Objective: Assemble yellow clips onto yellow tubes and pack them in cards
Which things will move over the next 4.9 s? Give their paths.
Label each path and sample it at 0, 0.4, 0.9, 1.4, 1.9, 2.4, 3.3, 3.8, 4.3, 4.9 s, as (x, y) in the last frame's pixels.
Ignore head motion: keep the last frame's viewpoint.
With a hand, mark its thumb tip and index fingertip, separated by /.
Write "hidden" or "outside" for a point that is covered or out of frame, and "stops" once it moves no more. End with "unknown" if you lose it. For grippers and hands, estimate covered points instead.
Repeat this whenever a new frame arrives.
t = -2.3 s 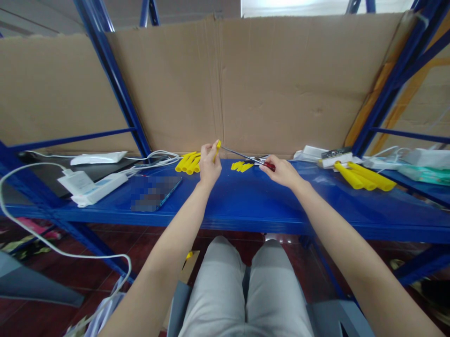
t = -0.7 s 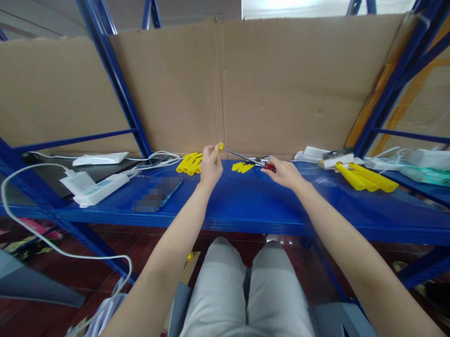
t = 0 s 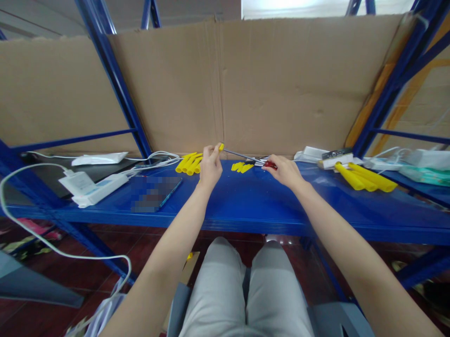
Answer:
red-handled screwdriver: (253, 158) (254, 159) (253, 160) (253, 160) (252, 160) (254, 158) (252, 159) (253, 159) (254, 159) (273, 164)
yellow tube handle with clip: (219, 151) (220, 150) (220, 150) (220, 150) (219, 150) (221, 150) (219, 150) (220, 150) (219, 152) (216, 161)
right hand: (262, 166)/(266, 165) (263, 166)/(265, 164) (263, 168)/(265, 163) (263, 167)/(265, 164) (262, 167)/(263, 167) (263, 167)/(266, 164) (261, 168)/(263, 164) (263, 167)/(264, 164) (262, 168)/(263, 165) (278, 170)/(277, 170)

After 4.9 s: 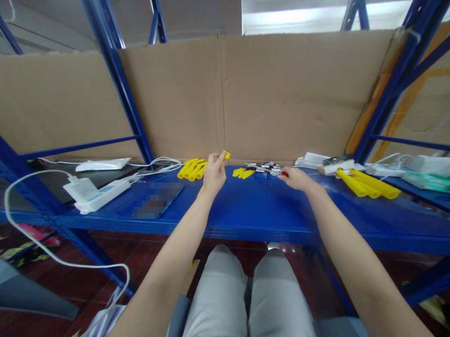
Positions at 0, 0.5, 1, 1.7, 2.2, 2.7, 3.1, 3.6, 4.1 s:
red-handled screwdriver: (274, 171) (282, 180) (275, 183) (271, 182) (270, 181) (279, 183) stops
yellow tube handle with clip: (218, 167) (219, 173) (220, 175) (220, 183) (223, 186) (236, 186) (241, 184) (243, 186) (241, 194)
left hand: (221, 163)/(226, 153) (228, 166)/(234, 157) (229, 167)/(234, 158) (235, 177)/(240, 169) (237, 180)/(243, 177) (242, 185)/(249, 182) (246, 187)/(252, 176) (247, 187)/(249, 183) (254, 185)/(252, 188)
right hand: (280, 176)/(279, 176) (290, 181)/(287, 182) (284, 184)/(280, 185) (276, 183)/(274, 182) (273, 182)/(272, 179) (264, 177)/(263, 177) (255, 182)/(253, 175) (259, 180)/(257, 173) (260, 178)/(259, 174)

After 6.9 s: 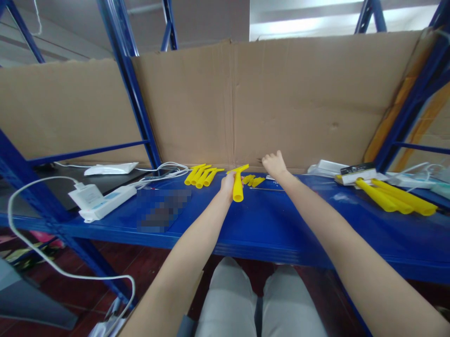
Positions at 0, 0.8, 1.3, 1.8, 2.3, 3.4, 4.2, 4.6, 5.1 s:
yellow tube handle with clip: (238, 183) (237, 184) (238, 180) (250, 180) hidden (267, 185) (270, 193) stops
black and white packaging card: (263, 160) (277, 167) (263, 177) (258, 176) (257, 178) (255, 173) (254, 173) (259, 171) (264, 167)
right hand: (266, 161)/(261, 164) (290, 161)/(292, 168) (275, 169)/(280, 176) (270, 170)/(276, 178) (270, 173)/(276, 179) (268, 168)/(272, 175) (266, 169)/(267, 176) (273, 170)/(274, 173) (278, 167)/(280, 172)

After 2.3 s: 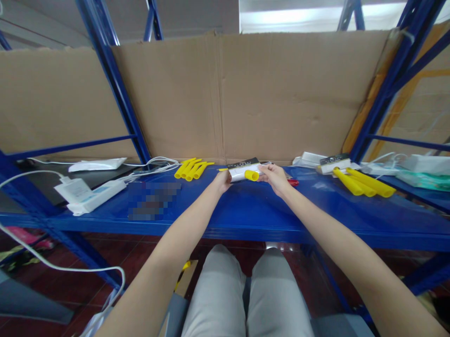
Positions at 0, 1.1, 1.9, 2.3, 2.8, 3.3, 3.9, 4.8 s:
yellow tube handle with clip: hidden (254, 176) (257, 184) (258, 185) (259, 185) (256, 186) (256, 187) (247, 185)
black and white packaging card: (243, 169) (242, 166) (241, 165) (246, 164) (251, 160) (249, 162) stops
right hand: (255, 164)/(261, 170) (254, 160)/(258, 167) (252, 161)/(254, 168) (259, 162)/(260, 165) (264, 160)/(265, 164) (260, 159)/(264, 164) (264, 161)/(270, 161) (257, 161)/(261, 159)

